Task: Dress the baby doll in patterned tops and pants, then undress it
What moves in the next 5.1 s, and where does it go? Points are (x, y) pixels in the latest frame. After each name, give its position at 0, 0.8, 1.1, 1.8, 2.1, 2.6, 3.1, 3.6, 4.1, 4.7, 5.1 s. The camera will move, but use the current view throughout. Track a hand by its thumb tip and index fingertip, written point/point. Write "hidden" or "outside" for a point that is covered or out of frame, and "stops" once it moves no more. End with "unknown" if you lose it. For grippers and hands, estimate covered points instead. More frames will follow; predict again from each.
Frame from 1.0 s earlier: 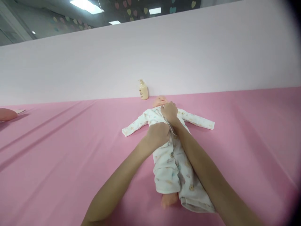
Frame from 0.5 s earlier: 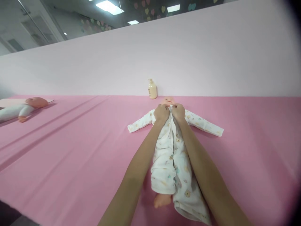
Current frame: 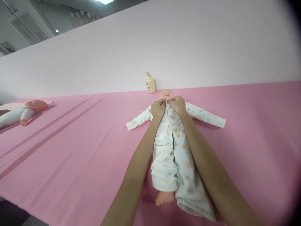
right hand: (169, 101)/(167, 103) (169, 101)/(168, 102) (171, 102)/(170, 105) (175, 101)/(172, 98) (175, 101)/(172, 96) (174, 102)/(171, 98) (171, 103)/(167, 99) (172, 99)/(167, 98) (169, 103)/(169, 95) (169, 102)/(168, 96) (169, 101)/(170, 97)

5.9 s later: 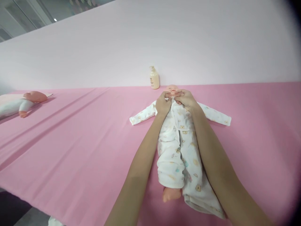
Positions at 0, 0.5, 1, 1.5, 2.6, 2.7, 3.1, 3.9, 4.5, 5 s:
left hand: (169, 99)/(170, 94) (169, 99)/(172, 96) (169, 98)/(170, 95) (170, 99)/(171, 98) (171, 106)/(173, 103) (171, 106)/(172, 102) (171, 106)/(172, 101) (171, 103)/(173, 102) (174, 115)/(173, 116) (174, 117)/(175, 116)
right hand: (176, 100)/(175, 94) (174, 99)/(174, 91) (171, 97)/(174, 95) (174, 97)/(174, 95) (177, 104)/(172, 96) (176, 104)/(172, 96) (175, 105)/(171, 99) (175, 104)/(172, 99) (179, 115)/(185, 113) (181, 114)/(176, 111)

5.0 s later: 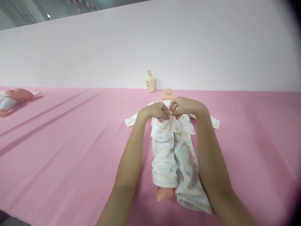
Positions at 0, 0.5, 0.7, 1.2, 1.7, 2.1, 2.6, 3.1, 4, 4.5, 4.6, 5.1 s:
white patterned baby top: (172, 119) (171, 119) (171, 119) (170, 119) (171, 120) (170, 120) (171, 119) (170, 120) (169, 121) (169, 119) (171, 121) (177, 123)
left hand: (168, 120)/(170, 119) (168, 118)/(169, 118) (168, 118)/(169, 119) (168, 119)/(169, 119) (171, 119)/(169, 114) (170, 120)/(169, 113) (169, 119)/(167, 120) (172, 119)/(168, 121) stops
right hand: (175, 117)/(170, 114) (174, 117)/(169, 112) (173, 117)/(167, 110) (172, 117)/(165, 110) (171, 120)/(167, 116) (172, 119)/(168, 114) (173, 118)/(170, 111) (174, 121)/(169, 114) (173, 120)/(169, 117) (170, 122)/(170, 120) (169, 121)/(169, 119) (172, 119)/(170, 121)

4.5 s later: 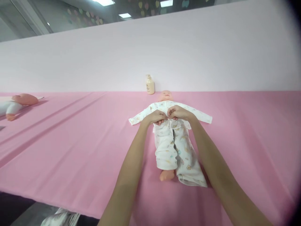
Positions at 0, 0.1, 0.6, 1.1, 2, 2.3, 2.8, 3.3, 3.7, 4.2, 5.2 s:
white patterned baby top: (168, 112) (170, 113) (174, 115) (176, 122) (176, 122) (176, 122) (176, 122) (176, 122) (176, 122) (170, 124) (170, 123)
white patterned baby pants: (175, 150) (175, 150) (175, 150) (176, 153) (177, 160) (175, 157) (176, 154) (173, 160) (181, 174) (181, 170) (181, 170)
left hand: (167, 119)/(165, 121) (166, 119)/(166, 122) (167, 118)/(167, 120) (169, 129)/(166, 121) (164, 147)/(166, 143) (171, 158)/(171, 149) (169, 159)/(175, 148) (169, 157)/(171, 151) (169, 168)/(173, 162) (167, 107)/(167, 107) (166, 106)/(168, 108)
right hand: (169, 118)/(169, 117) (169, 118)/(168, 117) (171, 116)/(169, 118) (169, 122)/(166, 117) (187, 144)/(185, 139) (186, 146)/(185, 140) (181, 153)/(178, 139) (175, 165)/(175, 142) (190, 182)/(183, 156) (171, 105)/(167, 104) (173, 107)/(172, 105)

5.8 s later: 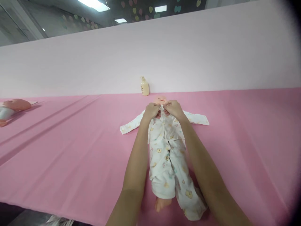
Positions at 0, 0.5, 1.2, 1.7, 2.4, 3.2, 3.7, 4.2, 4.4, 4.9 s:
white patterned baby top: (164, 125) (164, 125) (165, 125) (165, 126) (165, 126) (166, 126) (166, 122) (176, 119) (177, 120) (184, 121)
left hand: (161, 106)/(162, 109) (161, 114)/(161, 117) (166, 118)/(164, 112) (161, 123)/(164, 116) (162, 122)/(164, 113) (161, 120)/(165, 114) (162, 113)/(160, 111) (162, 112)/(160, 112) (142, 108)/(142, 106) (162, 126)/(164, 115)
right hand: (165, 108)/(163, 108) (164, 114)/(164, 115) (168, 113)/(165, 110) (168, 125)/(167, 124) (167, 124)/(166, 124) (162, 122)/(165, 121) (163, 118)/(168, 119) (202, 105)/(200, 105) (186, 107)/(185, 106) (165, 123)/(166, 115)

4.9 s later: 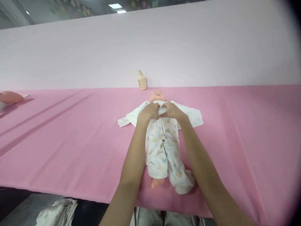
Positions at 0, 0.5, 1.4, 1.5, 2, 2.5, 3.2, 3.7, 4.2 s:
white patterned baby pants: (165, 149) (166, 154) (167, 165) (169, 164) (168, 170) (167, 172) (165, 179) (166, 183) (165, 191)
left hand: (158, 118)/(160, 108) (159, 124)/(158, 123) (166, 152)/(158, 145) (166, 151)/(160, 147) (172, 180)/(160, 157) (168, 192)/(157, 164) (165, 186)/(164, 168) (162, 186)/(164, 192) (164, 191)/(164, 199)
right hand: (161, 116)/(162, 108) (165, 121)/(163, 119) (168, 143)/(172, 134) (170, 144)/(173, 137) (172, 155)/(172, 150) (168, 180)/(176, 158) (171, 178)/(173, 177) (177, 189)/(175, 179) (175, 192)/(171, 195)

